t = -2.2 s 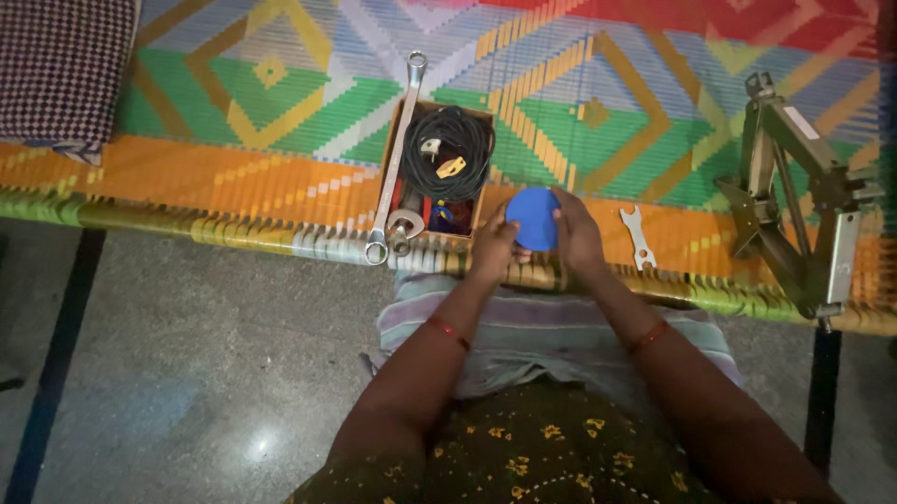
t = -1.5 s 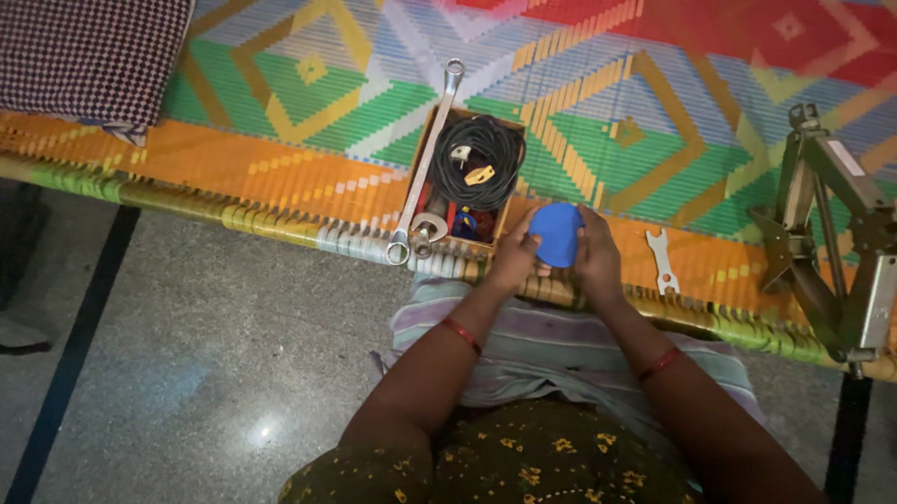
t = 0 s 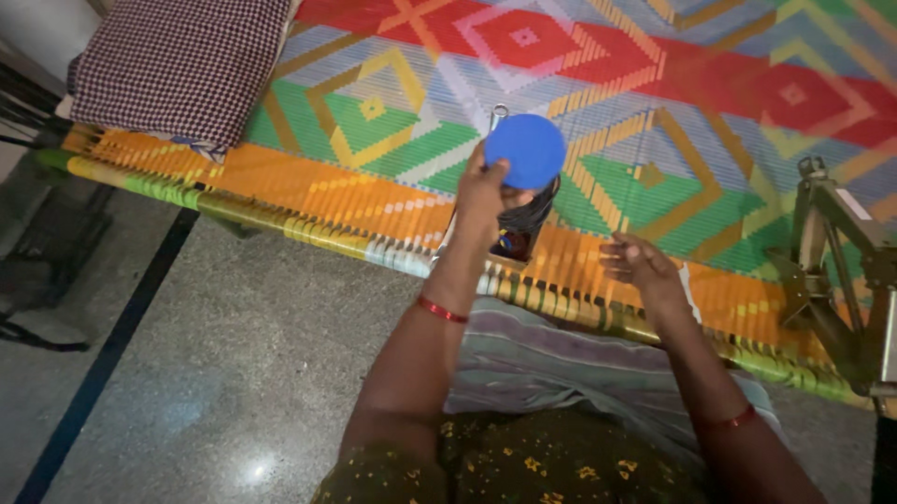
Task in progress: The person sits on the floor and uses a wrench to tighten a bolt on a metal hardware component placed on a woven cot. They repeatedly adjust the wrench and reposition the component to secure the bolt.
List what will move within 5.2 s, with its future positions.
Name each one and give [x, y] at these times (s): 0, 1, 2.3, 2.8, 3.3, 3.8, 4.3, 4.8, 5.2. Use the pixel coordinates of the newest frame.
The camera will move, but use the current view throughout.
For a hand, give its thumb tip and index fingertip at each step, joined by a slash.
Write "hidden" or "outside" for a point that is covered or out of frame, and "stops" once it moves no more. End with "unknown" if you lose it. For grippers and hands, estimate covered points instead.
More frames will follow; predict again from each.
jar with blue lid: [524, 153] [497, 127] stops
metal scissor jack: [844, 273] [844, 273] [655, 253] [637, 251] [644, 246] [644, 252] [649, 247] [641, 248] [642, 246]
small flat silver wrench: [688, 291] [688, 291] [688, 291] [688, 291] [688, 291] [678, 292] [688, 283] [702, 284] [764, 296]
left hand: [504, 162]/[497, 139] [542, 221]/[533, 187] [533, 246]/[536, 231] [546, 243]/[558, 222] [531, 242]/[532, 238] [541, 233]/[539, 230] [547, 238]/[543, 235] [545, 235]/[537, 231] [532, 235]/[528, 229]
right hand: [631, 243]/[615, 233] [846, 280]/outside [700, 279]/[719, 256] [680, 265]/[694, 244] [679, 298]/[694, 298] [673, 305]/[696, 318] [668, 301]/[690, 299] [683, 300]/[701, 293] [751, 318]/[760, 321]

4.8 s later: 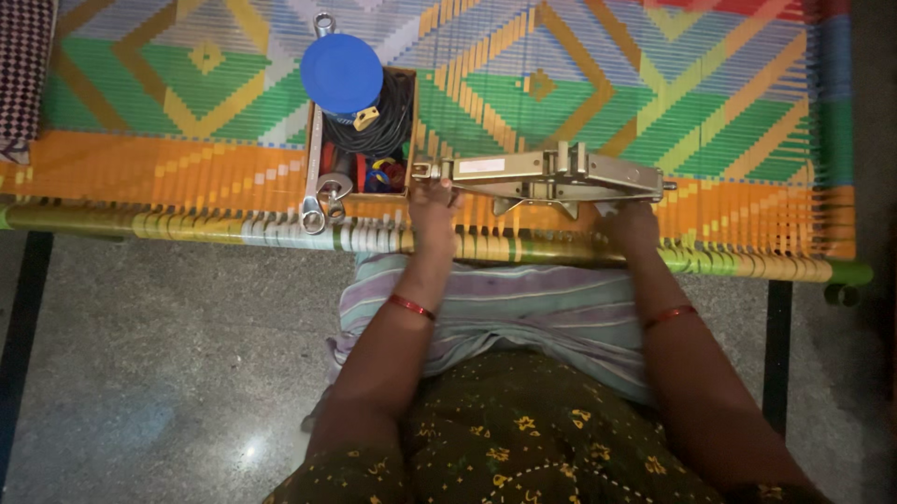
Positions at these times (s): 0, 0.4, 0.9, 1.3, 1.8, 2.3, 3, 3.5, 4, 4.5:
metal scissor jack: [547, 178] [548, 174] [551, 177] [569, 179] [570, 173] [566, 178] [567, 174] [578, 171] stops
small flat silver wrench: [608, 209] [667, 210] [715, 181] [647, 186] [631, 191] [619, 196] [612, 185] [458, 185] [380, 184] [379, 187]
left hand: [447, 181]/[439, 178] [434, 183]/[431, 175] [438, 181]/[445, 176] [443, 190]/[454, 183] [438, 181]/[444, 175] [436, 176]/[448, 186] [442, 179]/[446, 173] [450, 174]/[455, 175] stops
right hand: [599, 218]/[615, 206] [662, 222]/[670, 223] [762, 179]/[755, 168] [687, 177]/[675, 168] [676, 184]/[663, 173] [665, 185]/[656, 174] [639, 193]/[644, 179] [514, 188]/[515, 177] [484, 176]/[478, 163] [490, 180]/[496, 178]

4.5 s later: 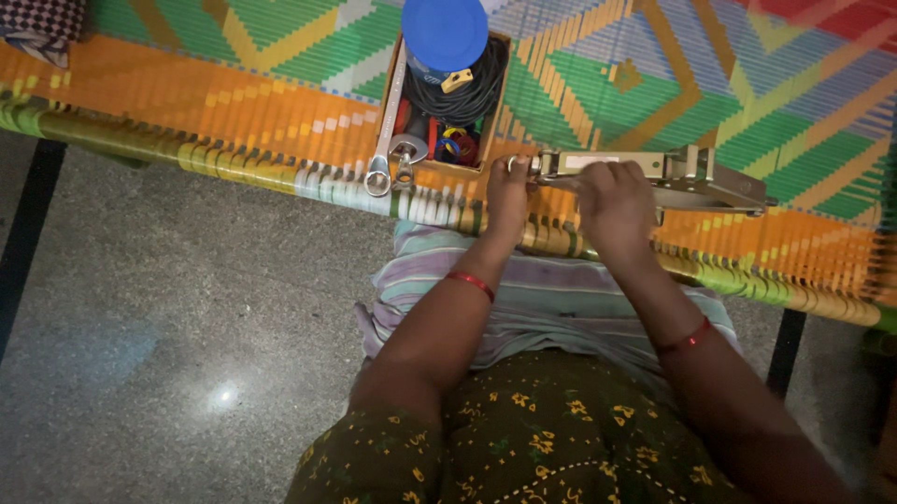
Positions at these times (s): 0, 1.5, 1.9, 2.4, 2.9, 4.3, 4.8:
small flat silver wrench: [561, 179] [573, 175] [576, 177] [585, 178] [584, 185] [568, 191] [567, 189]
right hand: [579, 178]/[587, 177] [585, 177]/[591, 169] [601, 168]/[608, 159] [610, 180]/[621, 173] [612, 194]/[620, 194] [590, 203]/[599, 204] [587, 205]/[591, 194]

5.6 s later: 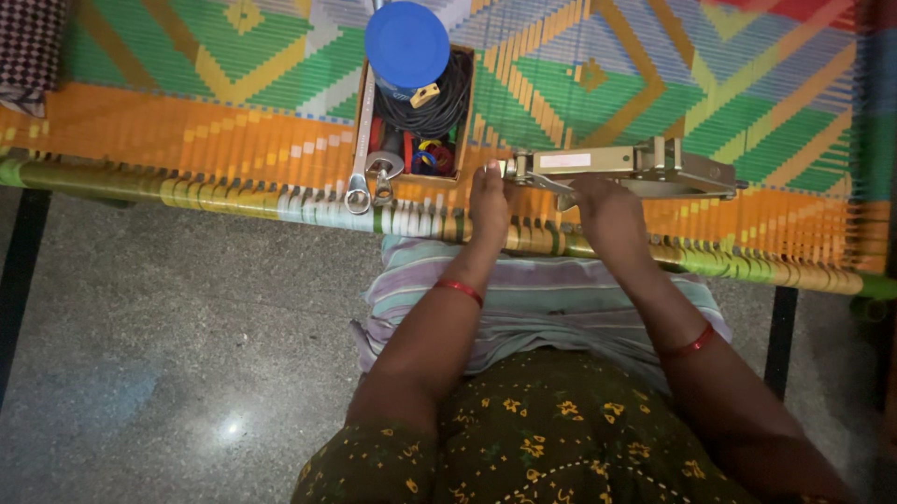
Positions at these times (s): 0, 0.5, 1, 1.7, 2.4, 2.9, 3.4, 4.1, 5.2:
metal scissor jack: [624, 169] [623, 169] [628, 169] [624, 176] [615, 179] [624, 219] [621, 238] [633, 229] [630, 226]
small flat silver wrench: [552, 185] [539, 183] [535, 181] [593, 217] [610, 233] [591, 198] [588, 224] [566, 223] [563, 232]
left hand: [492, 163]/[503, 176] [491, 162]/[506, 174] [490, 162]/[506, 172] [502, 160]/[509, 195] [485, 176]/[491, 184] [496, 217]/[502, 217] [500, 221]/[508, 219] [506, 218]/[511, 209] [503, 214]/[507, 204]
right hand: [576, 192]/[571, 191] [564, 190]/[562, 183] [560, 191]/[554, 186] [612, 228]/[614, 206] [636, 243]/[635, 227] [620, 196]/[618, 180] [613, 236]/[610, 221] [591, 228]/[589, 219] [567, 249]/[594, 241]

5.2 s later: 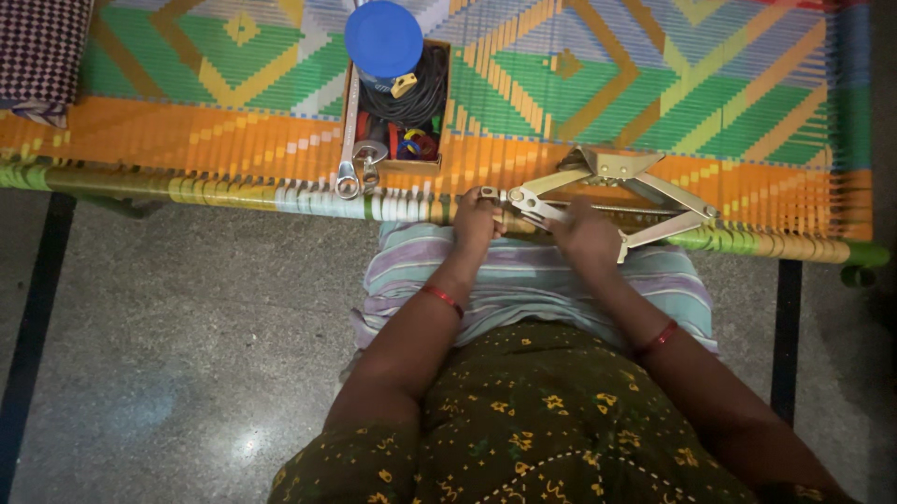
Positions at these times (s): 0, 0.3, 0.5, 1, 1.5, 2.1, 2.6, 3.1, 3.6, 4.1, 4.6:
small flat silver wrench: [541, 209] [535, 209] [535, 209] [536, 209] [539, 207] [537, 206] [536, 208] [537, 211] [543, 202] [536, 193] [536, 191]
right hand: [545, 224]/[571, 216] [538, 228]/[566, 217] [541, 228]/[562, 214] [542, 229]/[557, 213] [547, 229]/[558, 212] [546, 227]/[560, 210] [541, 234]/[560, 220] [540, 234]/[559, 227] [562, 217]/[569, 201] [562, 191]/[556, 178] [558, 195]/[561, 183]

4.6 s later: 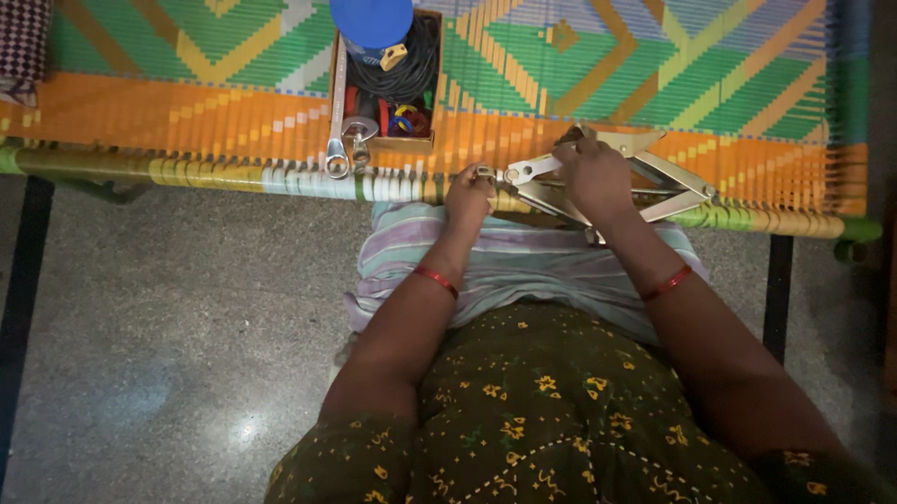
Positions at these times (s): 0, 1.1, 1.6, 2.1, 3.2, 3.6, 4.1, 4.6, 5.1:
metal scissor jack: [603, 186] [605, 187] [603, 183] [608, 178] [604, 147] [612, 140] [599, 124] stops
small flat silver wrench: [535, 168] [642, 176] [607, 223] [602, 214] [665, 93] [676, 81] [712, 90] [689, 103] [709, 112]
left hand: [486, 178]/[486, 165] [484, 185]/[491, 175] [486, 183]/[490, 174] [490, 181]/[489, 163] [482, 155]/[485, 152] [486, 157]/[473, 133] [475, 146]/[478, 111] [478, 142]/[479, 117] [483, 138]/[474, 107]
right hand: [558, 172]/[562, 159] [633, 197]/[636, 214] [610, 238]/[617, 231] [616, 227]/[623, 221] [653, 114]/[673, 108] [658, 101]/[674, 101] [694, 102]/[696, 110] [681, 107]/[679, 103] [703, 118]/[709, 107]

